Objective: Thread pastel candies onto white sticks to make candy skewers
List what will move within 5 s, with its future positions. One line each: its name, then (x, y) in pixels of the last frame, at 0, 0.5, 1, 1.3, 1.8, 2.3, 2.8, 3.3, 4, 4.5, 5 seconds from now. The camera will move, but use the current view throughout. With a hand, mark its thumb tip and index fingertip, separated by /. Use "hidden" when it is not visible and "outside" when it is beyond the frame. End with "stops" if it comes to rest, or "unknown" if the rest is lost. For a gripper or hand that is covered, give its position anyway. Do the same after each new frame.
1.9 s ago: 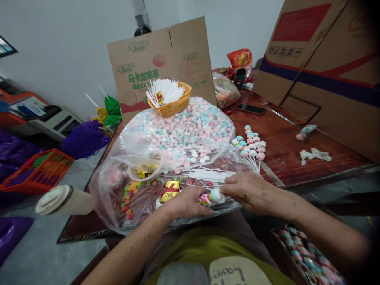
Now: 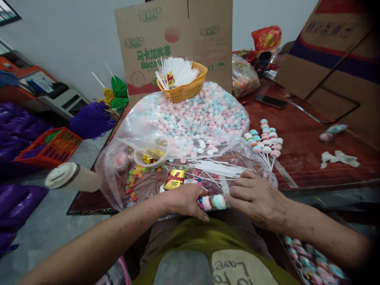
pastel candy skewer: (213, 203) (212, 197) (209, 194) (208, 191) (205, 190) (202, 189) (188, 214) (190, 208) (193, 199) (184, 213) (169, 217)
clear printed candy wrapper: (202, 203) (203, 197) (205, 194) (206, 192) (206, 190) (204, 189) (187, 216) (190, 209) (193, 201) (183, 217) (163, 223)
left hand: (208, 222)/(203, 210) (216, 217)/(205, 200) (223, 225)/(224, 197) (198, 209)/(199, 191) (210, 210)/(208, 194) (210, 211)/(209, 183) (208, 185)/(212, 194) (207, 186)/(206, 191) (202, 188)/(203, 194) (195, 194)/(194, 203) (187, 204)/(184, 214)
right hand: (231, 202)/(230, 203) (236, 200)/(229, 202) (220, 205)/(218, 206) (228, 190)/(224, 193) (229, 186)/(227, 189) (221, 180)/(225, 187) (210, 184)/(220, 192) (206, 184)/(213, 190) (202, 183)/(204, 186) (200, 185)/(198, 187) (188, 198)/(177, 195)

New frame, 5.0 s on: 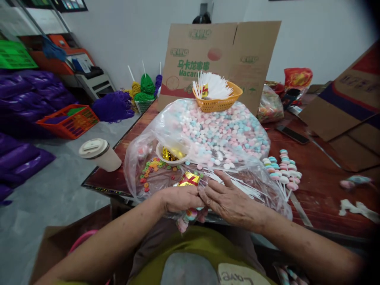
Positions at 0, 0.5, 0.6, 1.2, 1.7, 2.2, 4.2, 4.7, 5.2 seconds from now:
pastel candy skewer: (190, 215) (170, 203) (167, 201) (148, 190) (174, 201) (185, 202) hidden hidden hidden
clear printed candy wrapper: (187, 218) (168, 205) (164, 203) (148, 193) (173, 205) (184, 205) hidden hidden hidden
gold twist tie: hidden hidden hidden hidden (180, 176) (189, 181) hidden hidden hidden
left hand: (213, 206)/(207, 215) (171, 200)/(176, 200) (161, 195)/(166, 196) (151, 175)/(153, 175) (182, 181)/(185, 182) (191, 184)/(191, 193) (205, 191)/(203, 185) (212, 183)/(205, 180) (215, 182)/(213, 180)
right hand: (209, 202)/(198, 196) (178, 196)/(181, 207) (168, 181)/(172, 190) (172, 146)/(172, 149) (180, 183)/(174, 172) (195, 186)/(194, 171) unknown

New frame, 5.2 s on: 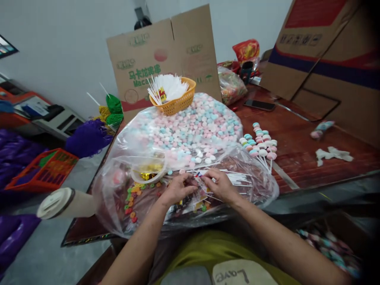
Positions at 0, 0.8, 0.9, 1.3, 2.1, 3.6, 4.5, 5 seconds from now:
pastel candy skewer: (259, 136) (259, 136) (259, 134) (254, 145) (241, 175) (242, 178) (232, 191) (227, 199)
clear printed candy wrapper: (197, 186) (216, 181) (213, 180) (204, 180) (205, 189) (207, 189) (214, 195) (216, 209)
left hand: (197, 185)/(196, 182) (214, 185)/(210, 192) (206, 183)/(206, 192) (193, 186)/(200, 185) (189, 193)/(196, 197) (194, 189)/(198, 204) (221, 212)/(212, 192) (232, 238)/(226, 215)
right hand: (202, 178)/(204, 184) (230, 168)/(235, 180) (252, 147)/(254, 158) unknown

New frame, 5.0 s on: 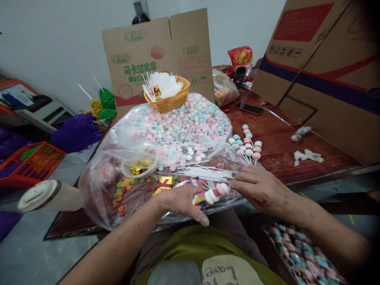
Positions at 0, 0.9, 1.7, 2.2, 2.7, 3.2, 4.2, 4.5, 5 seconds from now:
pastel candy skewer: (213, 196) hidden (191, 195) (192, 194) (191, 200) (190, 197) (191, 201) (190, 205) (193, 200)
clear printed candy wrapper: (199, 201) hidden hidden (190, 194) (189, 200) (189, 196) (189, 203) (190, 205) (189, 201)
left hand: (211, 226)/(208, 207) (210, 211)/(209, 185) unknown
right hand: (239, 186)/(232, 189) (225, 196)/(222, 200) (223, 194)/(227, 201) (229, 205)/(231, 212) (232, 200)/(232, 207) (234, 199)/(233, 207) (226, 184)/(229, 190) (231, 186)/(232, 192) (233, 190)/(238, 198)

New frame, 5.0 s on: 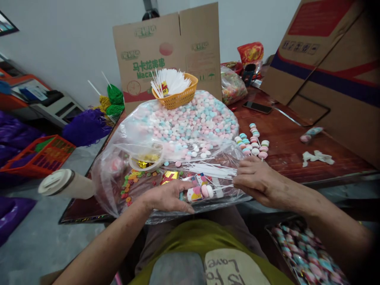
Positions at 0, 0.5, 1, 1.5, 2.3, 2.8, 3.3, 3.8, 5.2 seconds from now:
pastel candy skewer: (199, 193) (195, 188) (196, 187) (197, 187) (204, 204) (201, 192) (198, 190) (188, 197) (166, 205)
clear printed candy wrapper: (195, 194) (193, 188) (195, 188) (196, 188) (202, 206) (200, 193) (196, 190) (188, 197) (167, 206)
left hand: (196, 213)/(201, 200) (201, 203)/(203, 185) (216, 206)/(214, 193) (204, 201)/(200, 173) (206, 194)/(203, 198) (202, 196)/(204, 181) (197, 186)/(190, 196) (183, 198)/(181, 207) (174, 194)/(179, 198)
right hand: (239, 185)/(244, 193) (233, 184)/(235, 190) (218, 184)/(220, 188) (219, 175)/(222, 181) (228, 179)/(235, 185) (219, 179)/(227, 186) (214, 179)/(223, 186) (203, 187)/(207, 191) (177, 171)/(184, 175)

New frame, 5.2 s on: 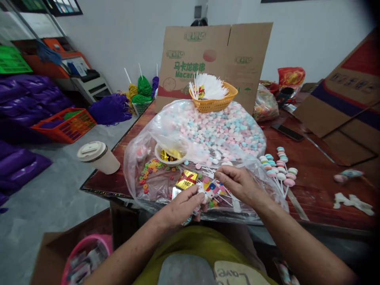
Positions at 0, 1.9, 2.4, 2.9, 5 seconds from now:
pastel candy skewer: (196, 203) (141, 190) (157, 184) hidden (200, 182)
clear printed candy wrapper: (195, 204) (141, 192) (156, 186) hidden (201, 181)
gold twist tie: hidden hidden (161, 178) (181, 182) (190, 189)
left hand: (206, 195)/(207, 200) (143, 184)/(146, 184) (160, 176)/(164, 176) (182, 184)/(184, 193) (194, 190)/(198, 188)
right hand: (216, 173)/(219, 179) (155, 153)/(160, 156) (164, 179)/(159, 181) (187, 187)/(185, 164) (190, 194)/(192, 199)

